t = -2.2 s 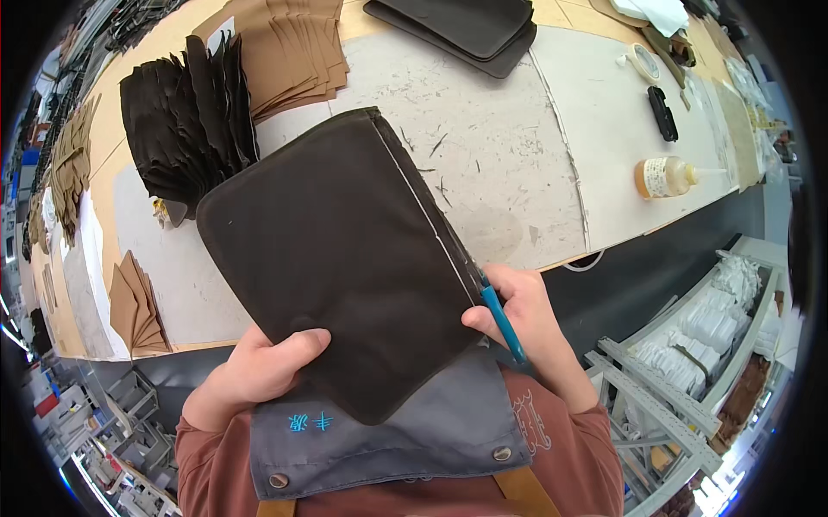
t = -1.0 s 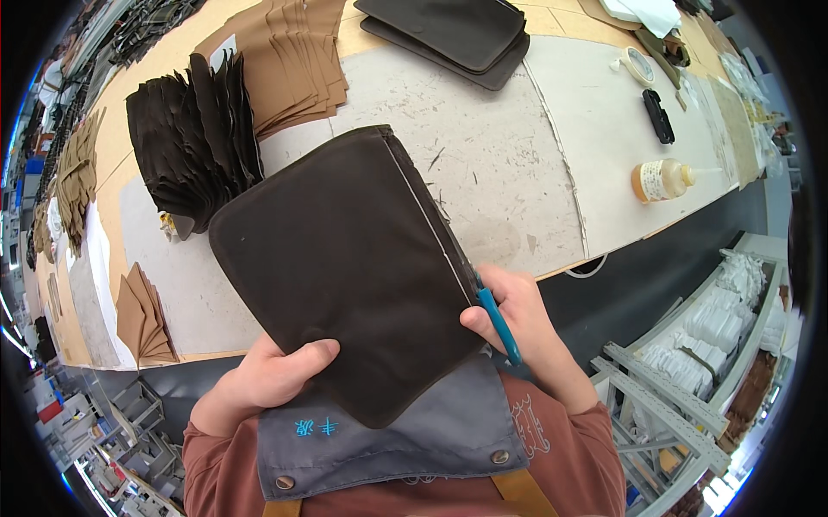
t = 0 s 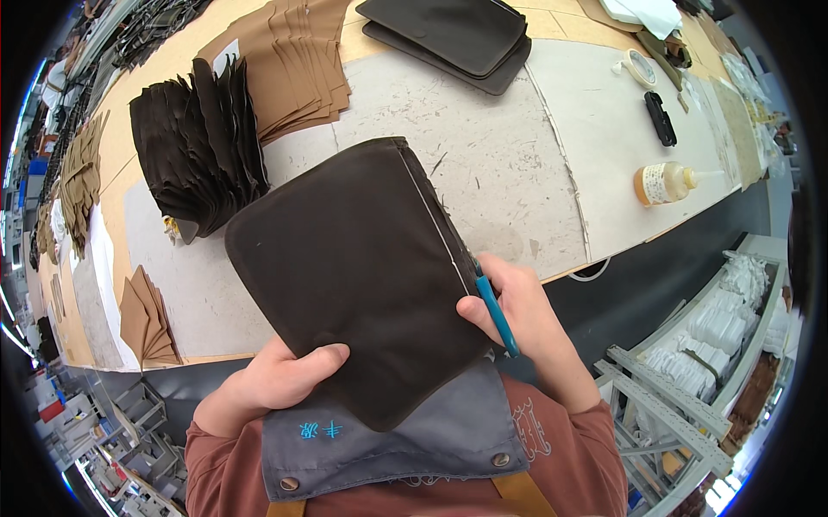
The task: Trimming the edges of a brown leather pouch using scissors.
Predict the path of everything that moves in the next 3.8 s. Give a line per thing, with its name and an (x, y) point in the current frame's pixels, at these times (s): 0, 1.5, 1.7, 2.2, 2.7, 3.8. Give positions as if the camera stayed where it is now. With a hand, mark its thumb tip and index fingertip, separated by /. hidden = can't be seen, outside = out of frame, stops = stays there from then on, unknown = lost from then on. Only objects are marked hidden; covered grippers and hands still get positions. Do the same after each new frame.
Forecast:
teal-handled scissors: (480, 274) (482, 264) (482, 259) (481, 254) (480, 256) (476, 237)
right hand: (447, 307)/(490, 295) (452, 293)/(484, 271) (449, 289)/(483, 270) (451, 285)/(492, 276) (449, 287)/(494, 281) (441, 267)/(491, 265)

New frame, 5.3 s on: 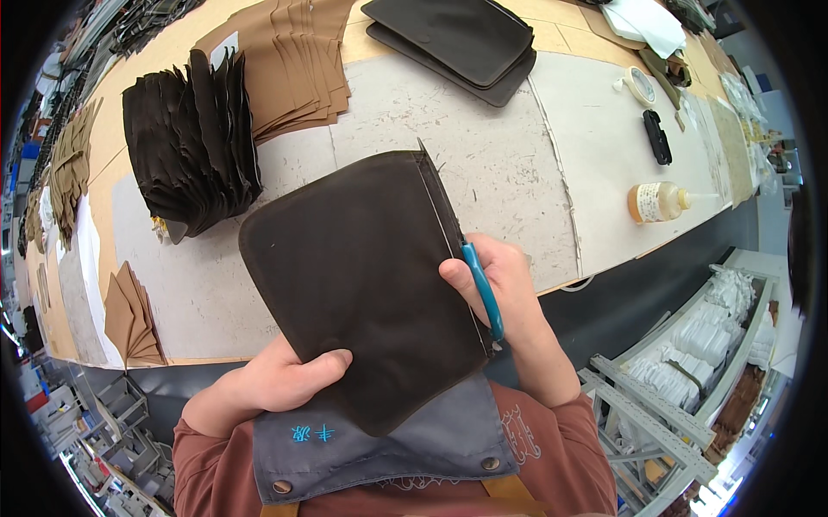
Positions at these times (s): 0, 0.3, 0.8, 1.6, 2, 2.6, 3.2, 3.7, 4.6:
dark brown leather pouch: (366, 282) (358, 272) (312, 244) (326, 256) (334, 266) (330, 309) (315, 317) (309, 322) (307, 319)
teal-handled scissors: (464, 243) (476, 219) (518, 183) stops
left hand: (348, 359)/(372, 323) (338, 353)/(361, 313) (321, 324)/(335, 279) (319, 335)/(336, 279) (316, 338)/(331, 278) (193, 354)/(253, 292) (243, 280)/(256, 256) (295, 262)/(305, 251) (269, 277)/(283, 258)
right hand: (432, 266)/(475, 278) (446, 241)/(477, 260) (512, 208)/(538, 209) (510, 218)/(520, 194) (478, 242)/(485, 218) (443, 254)/(445, 249) (374, 274)/(379, 257) (345, 271)/(333, 257) (353, 285)/(332, 261)

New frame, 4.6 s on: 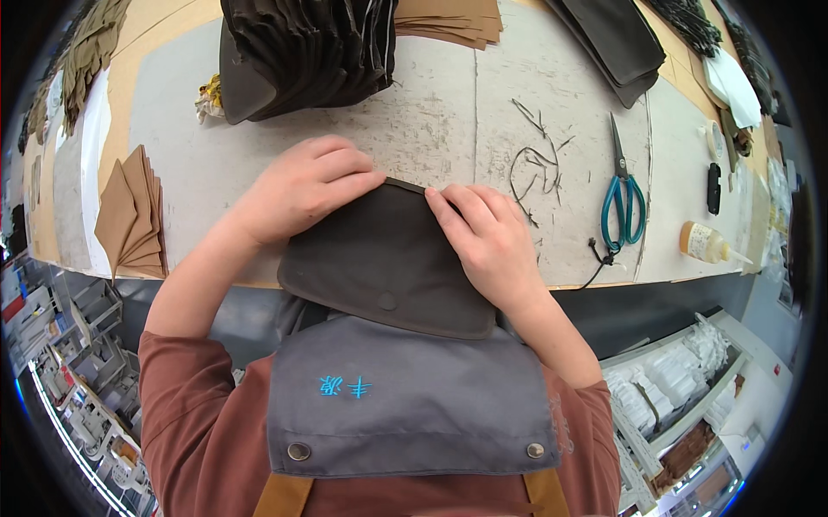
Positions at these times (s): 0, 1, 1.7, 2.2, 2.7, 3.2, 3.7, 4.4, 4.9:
dark brown leather pouch: (391, 255) (402, 257) (410, 260) (412, 262) (410, 259) (407, 261) (402, 258) (386, 253) (458, 234)
left hand: (350, 193)/(380, 175) (416, 190)/(425, 168) (447, 218)/(478, 208) (443, 226)/(482, 211) (446, 223)/(487, 209) (405, 219)/(441, 199) (333, 188)/(350, 165) (324, 279)/(348, 272) (346, 273)/(428, 231)
right hand: (454, 228)/(441, 195) (493, 232)/(503, 209) (511, 241)/(508, 222) (509, 244)/(512, 220) (507, 240)/(515, 222) (503, 245)/(516, 224) (502, 246)/(515, 226) (497, 237)/(499, 225) (565, 267)/(560, 249)

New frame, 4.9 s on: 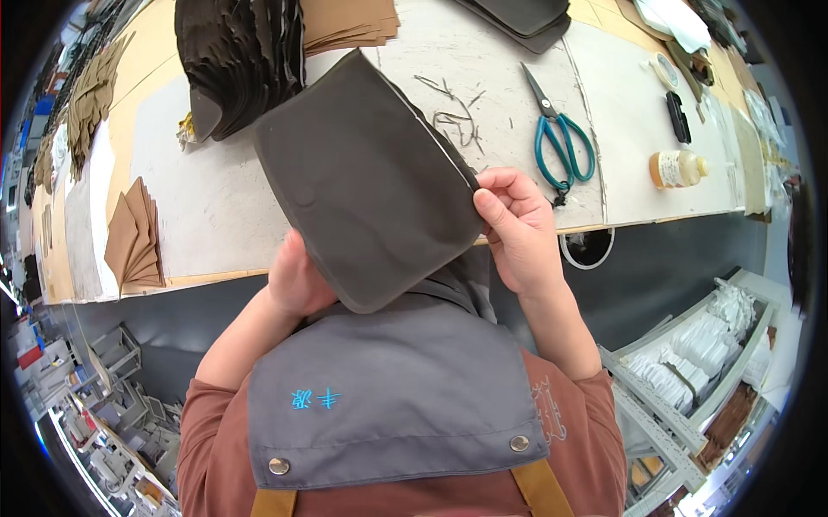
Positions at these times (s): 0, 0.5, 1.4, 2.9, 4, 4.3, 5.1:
dark brown leather pouch: (365, 184) (386, 184) (384, 188) (317, 186) (341, 182) (348, 183) (350, 176)
teal-handled scissors: (551, 118) (551, 118) (551, 118) (560, 125) (527, 268) (529, 264) (524, 260)
left hand: (271, 223)/(356, 197) (366, 234)/(396, 212) (350, 260)/(378, 227) (265, 237)/(301, 199) (294, 229)/(326, 199) (302, 228)/(331, 201) (311, 229)/(341, 192)
right hand: (483, 197)/(476, 184) (472, 182)/(471, 161) (505, 78)/(469, 98) (578, 159)/(589, 145) (510, 311)/(538, 291) (512, 308)/(539, 288) (502, 309)/(541, 288)

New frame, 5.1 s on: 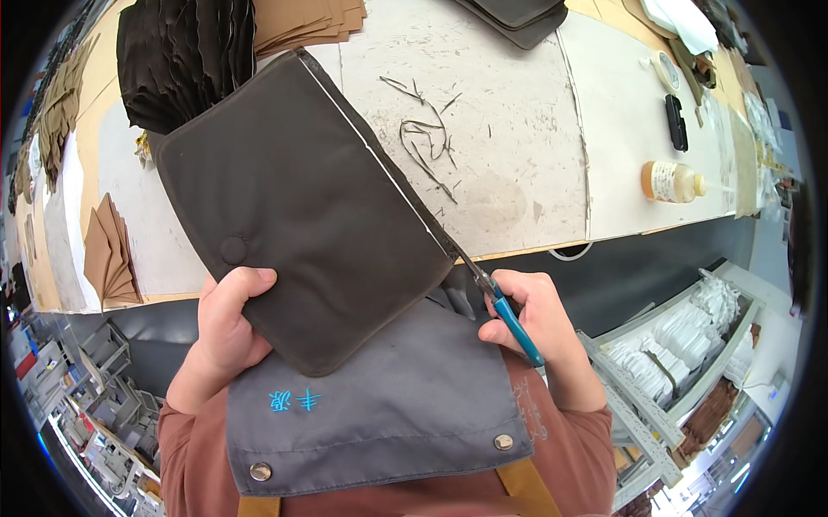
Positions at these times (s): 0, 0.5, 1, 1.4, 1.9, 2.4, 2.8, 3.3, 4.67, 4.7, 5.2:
dark brown leather pouch: (300, 209) (307, 212) (313, 214) (316, 212) (309, 210) (314, 210) (324, 212) (321, 210) (318, 206) stops
teal-handled scissors: (492, 291) (491, 290) (487, 285) (485, 280) (484, 278) (482, 271) (480, 264) (478, 262) stops
right hand: (466, 341)/(510, 313) (463, 339)/(513, 312) (466, 334)/(495, 293) (461, 332)/(508, 303) (457, 332)/(506, 306) (452, 324)/(499, 290) (449, 314)/(495, 287) (448, 311)/(490, 285) (441, 309)/(493, 290) stops

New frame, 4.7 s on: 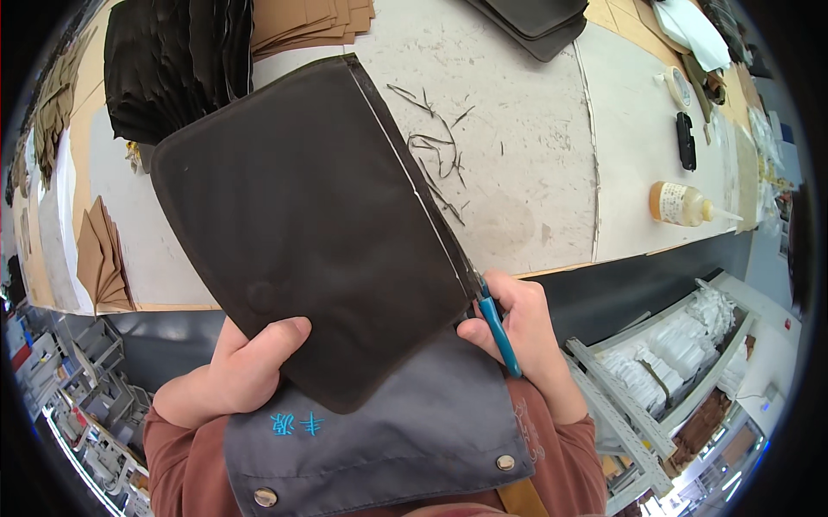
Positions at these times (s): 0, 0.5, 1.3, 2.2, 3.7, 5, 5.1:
dark brown leather pouch: (317, 229) (315, 228) (327, 233) (326, 231) (333, 228) stops
teal-handled scissors: (483, 292) (482, 293) (487, 287) (483, 290) (489, 265) (482, 268) (481, 267)
left hand: (300, 335)/(333, 272) (299, 332)/(335, 272) (318, 341)/(343, 279) (310, 343)/(340, 288) (309, 338)/(341, 298) (314, 345)/(345, 294) (314, 345)/(345, 294)
right hand: (443, 336)/(497, 315) (443, 335)/(498, 318) (442, 331)/(497, 306) (440, 333)/(495, 314) (444, 316)/(496, 296) (436, 308)/(497, 300) (434, 310)/(496, 301)

